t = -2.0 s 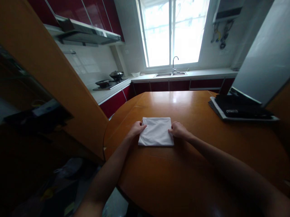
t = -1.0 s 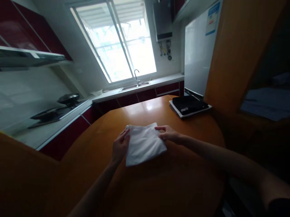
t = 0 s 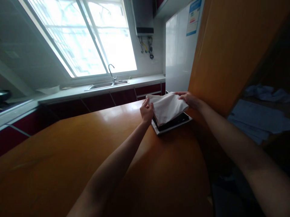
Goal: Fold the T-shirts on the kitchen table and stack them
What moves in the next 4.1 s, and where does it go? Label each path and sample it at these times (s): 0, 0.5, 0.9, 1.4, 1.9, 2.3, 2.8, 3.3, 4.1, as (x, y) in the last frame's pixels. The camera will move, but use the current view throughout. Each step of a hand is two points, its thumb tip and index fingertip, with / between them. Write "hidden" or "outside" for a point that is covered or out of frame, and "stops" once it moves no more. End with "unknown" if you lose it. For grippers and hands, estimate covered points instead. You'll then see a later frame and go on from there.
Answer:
white T-shirt: (168, 107) (169, 113) (168, 115) stops
left hand: (152, 103)/(149, 98) (155, 109)/(153, 104) (163, 112)/(165, 107) (162, 110)/(160, 104) (121, 137)/(121, 130) (107, 169)/(109, 156) (110, 171)/(112, 157) stops
right hand: (179, 99)/(174, 94) (179, 110)/(175, 104) (165, 108)/(165, 103) (171, 107)/(172, 103) (131, 142)/(130, 133) (111, 166)/(113, 154) (109, 171)/(110, 157) (109, 171)/(111, 157) (159, 120)/(161, 120)

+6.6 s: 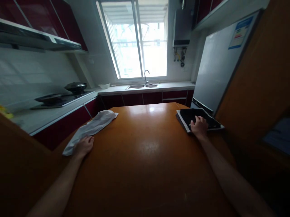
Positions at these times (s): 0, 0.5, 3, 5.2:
black T-shirt with print: (200, 119) (179, 135) (94, 125) hidden
plain black T-shirt: hidden (200, 119) (200, 119) (93, 128)
left hand: (92, 136)/(93, 136) (112, 134)/(115, 130) (92, 135)/(91, 129) (90, 133)/(90, 131)
right hand: (192, 121)/(193, 118) (160, 136)/(160, 137) (194, 122)/(194, 121) (160, 137)/(160, 140)

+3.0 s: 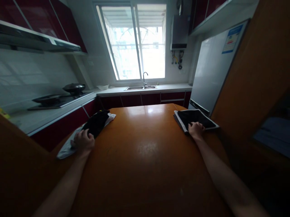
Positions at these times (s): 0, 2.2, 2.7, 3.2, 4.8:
plain black T-shirt: (196, 119) (94, 127) (102, 122) stops
white T-shirt: (184, 127) (184, 127) (184, 127) (196, 117) (90, 126)
left hand: (92, 134)/(91, 129) (90, 133)/(90, 131) (96, 133)/(94, 132) (105, 129)/(105, 123) (95, 124)/(93, 122)
right hand: (191, 122)/(191, 121) (158, 137)/(158, 139) (186, 124)/(187, 121) (176, 122)/(175, 124) (165, 134)/(163, 134)

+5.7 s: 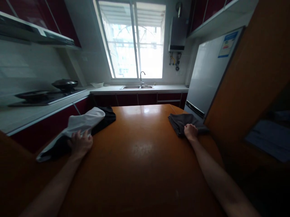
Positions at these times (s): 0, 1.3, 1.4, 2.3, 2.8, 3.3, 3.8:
dark grey T-shirt: (187, 124) (114, 120) (97, 101) (86, 125) stops
left hand: (90, 136)/(88, 131) (97, 76)/(97, 73) (73, 55)/(73, 54) (136, 139)/(134, 132) stops
right hand: (186, 126)/(186, 128) (166, 132)/(164, 132) (166, 133)/(164, 133) (155, 141)/(156, 134) (153, 139)/(155, 131) unknown

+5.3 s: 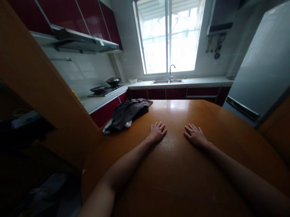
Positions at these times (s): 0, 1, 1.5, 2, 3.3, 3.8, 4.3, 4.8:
dark grey T-shirt: (128, 112) (131, 110) (134, 104) (159, 113) (170, 117) (175, 120) (180, 120) (187, 121)
left hand: (167, 130)/(165, 125) (119, 121)/(119, 119) (143, 95)/(144, 95) (194, 107)/(194, 106) (190, 128)/(190, 128) (165, 119)/(165, 116) (169, 124)/(169, 121) (165, 114)/(169, 110)

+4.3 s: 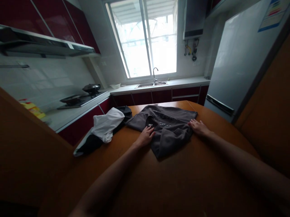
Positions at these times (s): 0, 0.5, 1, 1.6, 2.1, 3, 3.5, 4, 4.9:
dark grey T-shirt: (167, 126) (172, 127) (176, 122) (174, 130) (172, 151) (174, 146) (174, 146) (175, 146) (172, 146)
left hand: (155, 133)/(155, 128) (150, 121)/(154, 116) (150, 117)/(153, 116) (132, 144)/(137, 146) (137, 183)/(141, 177) (145, 144)/(145, 137) (152, 147)/(151, 140) (152, 149)/(155, 143) (111, 159)/(114, 151)
right hand: (188, 123)/(189, 122) (185, 124)/(184, 125) (184, 144)/(182, 145) (221, 153)/(213, 156) unknown

